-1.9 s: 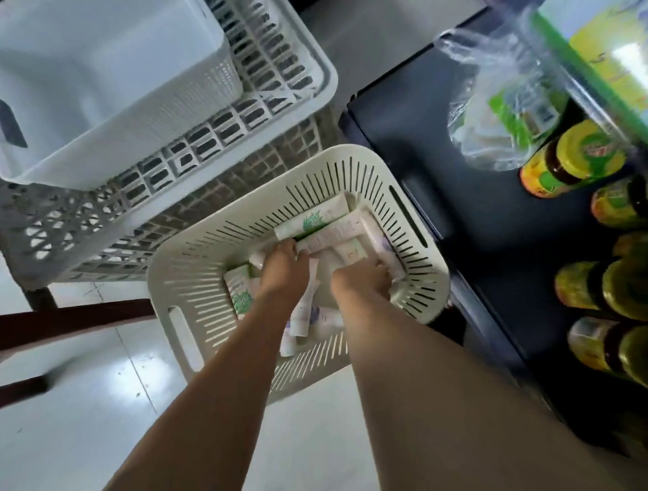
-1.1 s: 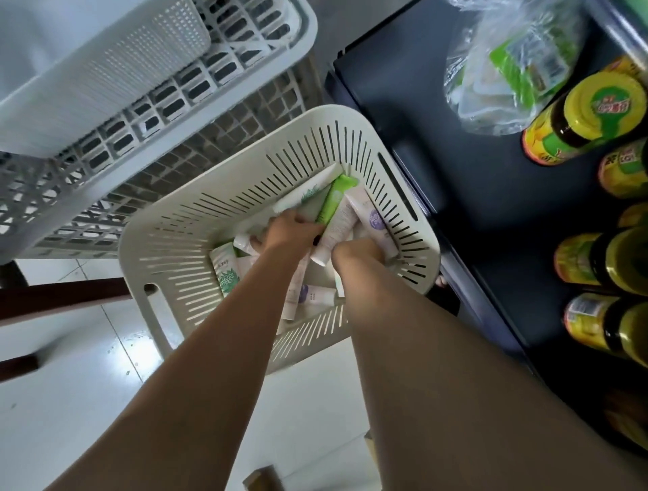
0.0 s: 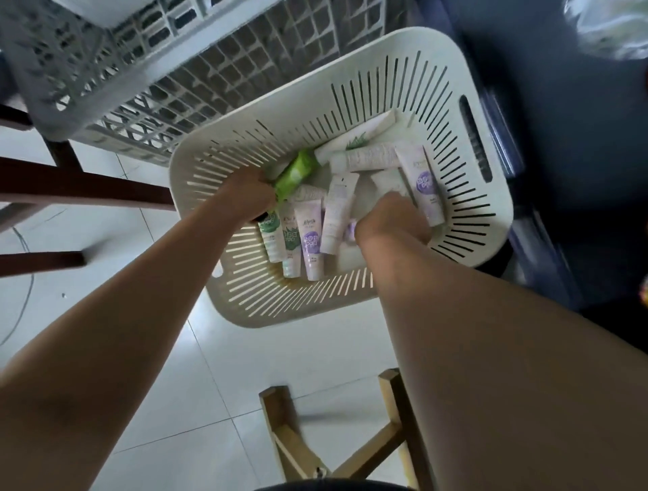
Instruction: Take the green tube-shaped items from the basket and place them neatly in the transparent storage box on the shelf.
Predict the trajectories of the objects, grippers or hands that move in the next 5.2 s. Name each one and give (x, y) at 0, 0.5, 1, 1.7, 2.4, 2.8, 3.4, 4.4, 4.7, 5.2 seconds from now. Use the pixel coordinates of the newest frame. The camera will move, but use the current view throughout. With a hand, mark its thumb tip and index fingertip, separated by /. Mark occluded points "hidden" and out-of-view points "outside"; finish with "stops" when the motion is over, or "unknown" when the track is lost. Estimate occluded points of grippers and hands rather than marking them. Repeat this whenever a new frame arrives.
green tube with black cap: (294, 176) (296, 176) (296, 175) (290, 175) (314, 177) (310, 178) (333, 122) hidden hidden hidden
green tube with black cap: hidden hidden (267, 231) (267, 231) (306, 229) (300, 230) (387, 149) hidden hidden hidden
white tube with purple label: (310, 238) (310, 238) (310, 250) hidden hidden hidden (357, 256) hidden hidden hidden
white tube with green label: (390, 185) (376, 204) (382, 201) (382, 201) (382, 201) (382, 201) (382, 201) hidden hidden hidden
white tube with purple label: (351, 232) (403, 218) (418, 231) (418, 231) (418, 231) (418, 231) (418, 231) hidden hidden hidden
white tube with green label: (271, 235) (271, 235) (271, 235) (271, 235) (304, 246) (307, 259) (307, 259) hidden hidden hidden
white tube with small print: (338, 213) (331, 196) (331, 196) (331, 196) (331, 196) (331, 196) (331, 196) hidden hidden hidden
left hand: (268, 203)/(270, 196) (268, 204)/(273, 199) (268, 198)/(274, 190) (292, 203)/(275, 185) (312, 197)/(301, 195) (312, 205)/(305, 197) (336, 169)/(333, 152) unknown
right hand: (365, 223)/(383, 214) (340, 254)/(339, 234) (312, 255)/(304, 228) (341, 240)/(345, 232) (332, 220)/(322, 211) (337, 218)/(330, 212) (418, 96)/(418, 107) unknown

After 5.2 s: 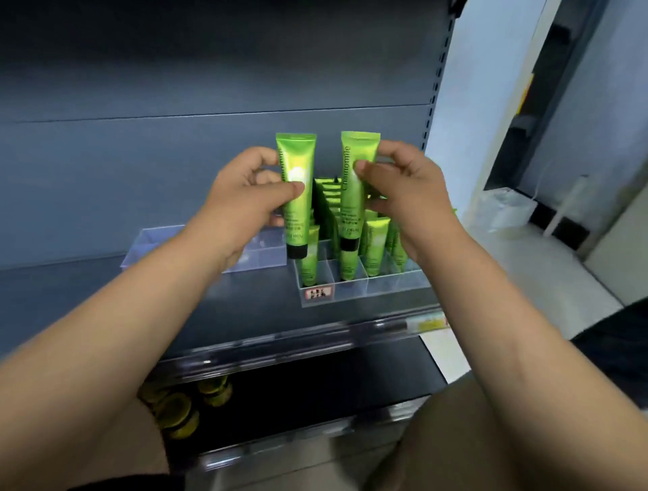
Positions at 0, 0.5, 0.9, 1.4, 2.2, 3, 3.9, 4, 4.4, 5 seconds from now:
green tube with black cap: (297, 192) (381, 156) (397, 156) (387, 181) (375, 204) (377, 212) (379, 211) (380, 211) (382, 210) (387, 214)
green tube with black cap: (355, 188) (441, 151) (458, 148) (437, 173) (413, 192) (403, 208) (404, 210) stops
left hand: (300, 186)/(290, 169) (385, 145)/(371, 139) (402, 145)/(392, 129) (390, 168)/(385, 158) (377, 189)/(369, 189) (371, 208)/(371, 205) (377, 209)/(378, 209) stops
right hand: (359, 168)/(358, 157) (445, 141)/(445, 134) (461, 139)/(461, 130) (437, 164)/(444, 164) (414, 186)/(418, 180) (408, 198)/(405, 199) (419, 204)/(403, 201) (420, 203)/(403, 201) (416, 204)/(403, 204) (416, 199)/(404, 200)

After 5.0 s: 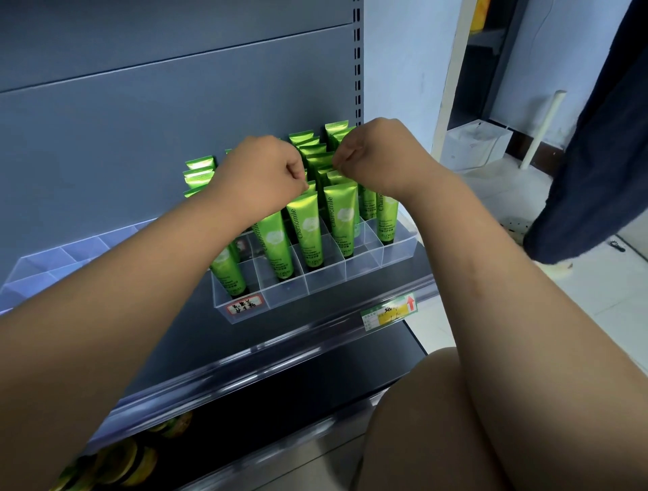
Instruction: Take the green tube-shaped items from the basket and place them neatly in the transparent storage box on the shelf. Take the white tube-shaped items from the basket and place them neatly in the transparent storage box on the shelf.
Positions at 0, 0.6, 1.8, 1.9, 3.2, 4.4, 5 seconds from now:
left hand: (303, 181)/(302, 185) (301, 164)/(294, 172) outside unknown
right hand: (347, 159)/(332, 164) (344, 159)/(332, 150) outside outside outside outside outside

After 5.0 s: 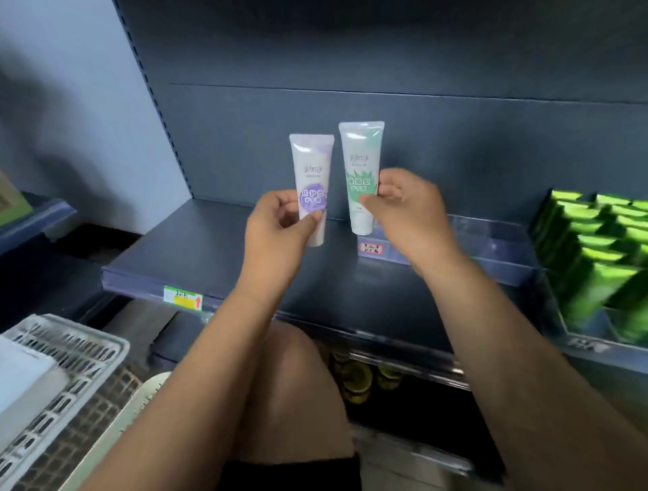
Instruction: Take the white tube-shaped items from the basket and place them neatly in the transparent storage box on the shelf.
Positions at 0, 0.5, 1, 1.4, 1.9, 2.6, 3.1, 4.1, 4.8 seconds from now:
white tube with purple label: (313, 188) (399, 174) (391, 189) (382, 198) (377, 194) (383, 178) stops
white tube with green label: (361, 177) (438, 179) (421, 178) (401, 191) (394, 195) (374, 211) (370, 212) stops
left hand: (317, 215)/(304, 200) (401, 193)/(392, 181) (387, 205)/(382, 196) (382, 212)/(378, 204) (380, 211)/(375, 205) (366, 221)/(376, 212) (369, 219)/(369, 210) (364, 219)/(361, 216) (367, 215)/(351, 211)
right hand: (367, 197)/(364, 188) (445, 196)/(446, 185) (424, 194)/(426, 183) (403, 206)/(405, 196) (395, 210)/(397, 201) (381, 225)/(384, 217) (377, 219)/(380, 212) (379, 222)/(383, 221) (378, 222)/(385, 215)

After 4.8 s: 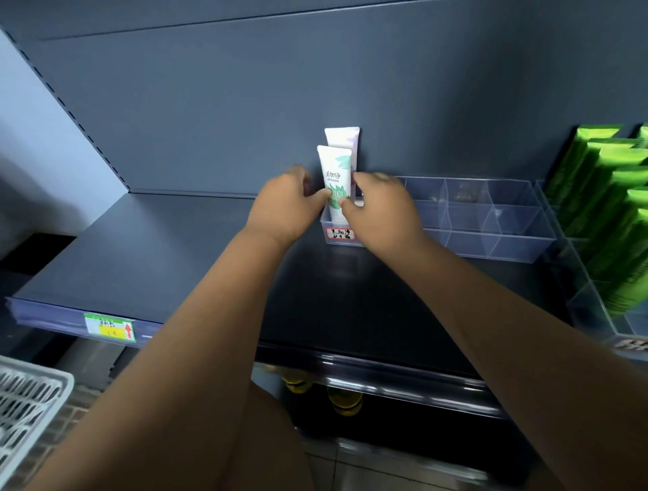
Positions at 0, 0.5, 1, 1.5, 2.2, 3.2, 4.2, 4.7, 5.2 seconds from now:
white tube with purple label: hidden hidden hidden outside outside outside (22, 434) outside (305, 129)
white tube with green label: hidden hidden hidden hidden hidden outside outside outside (241, 158)
left hand: (328, 192)/(308, 188) (195, 237)/(160, 224) outside outside outside outside outside outside (256, 195)/(254, 170)
right hand: (344, 198)/(354, 187) (250, 215)/(286, 195) outside (126, 485)/(143, 473) outside/(207, 485) outside/(193, 489) (55, 455)/(47, 442) (39, 307)/(10, 274) (325, 194)/(322, 144)

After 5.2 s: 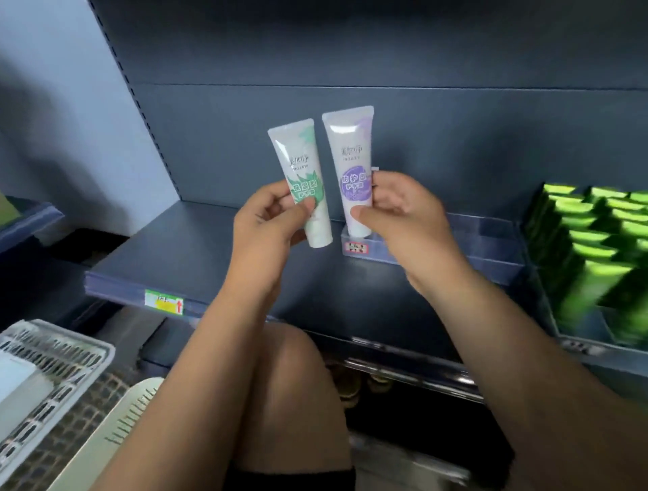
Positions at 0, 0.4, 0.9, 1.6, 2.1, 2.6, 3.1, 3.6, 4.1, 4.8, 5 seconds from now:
white tube with purple label: (352, 171) (434, 178) (433, 176) (441, 180) (437, 186) (429, 181) (413, 187) (404, 184) (401, 181) stops
white tube with green label: (303, 183) (363, 176) (383, 181) (430, 201) (418, 218) (411, 217) (411, 215) (412, 212) (413, 212) (410, 200) (410, 200)
left hand: (309, 208)/(309, 191) (340, 198)/(340, 184) (360, 200)/(354, 177) (400, 198)/(393, 185) (392, 213)/(395, 198) (382, 208)/(394, 193) (382, 202)/(392, 188) (382, 199)/(393, 186) (391, 203)/(392, 187) (382, 194)/(368, 175) (366, 201)/(342, 178)
right hand: (356, 211)/(357, 180) (420, 212)/(426, 189) (419, 202)/(425, 186) (426, 205)/(432, 188) (423, 211)/(432, 194) (422, 203)/(427, 182) (404, 205)/(410, 192) (402, 209)/(399, 207) (403, 210)/(401, 207) (429, 197)/(432, 185) (400, 205)/(408, 183)

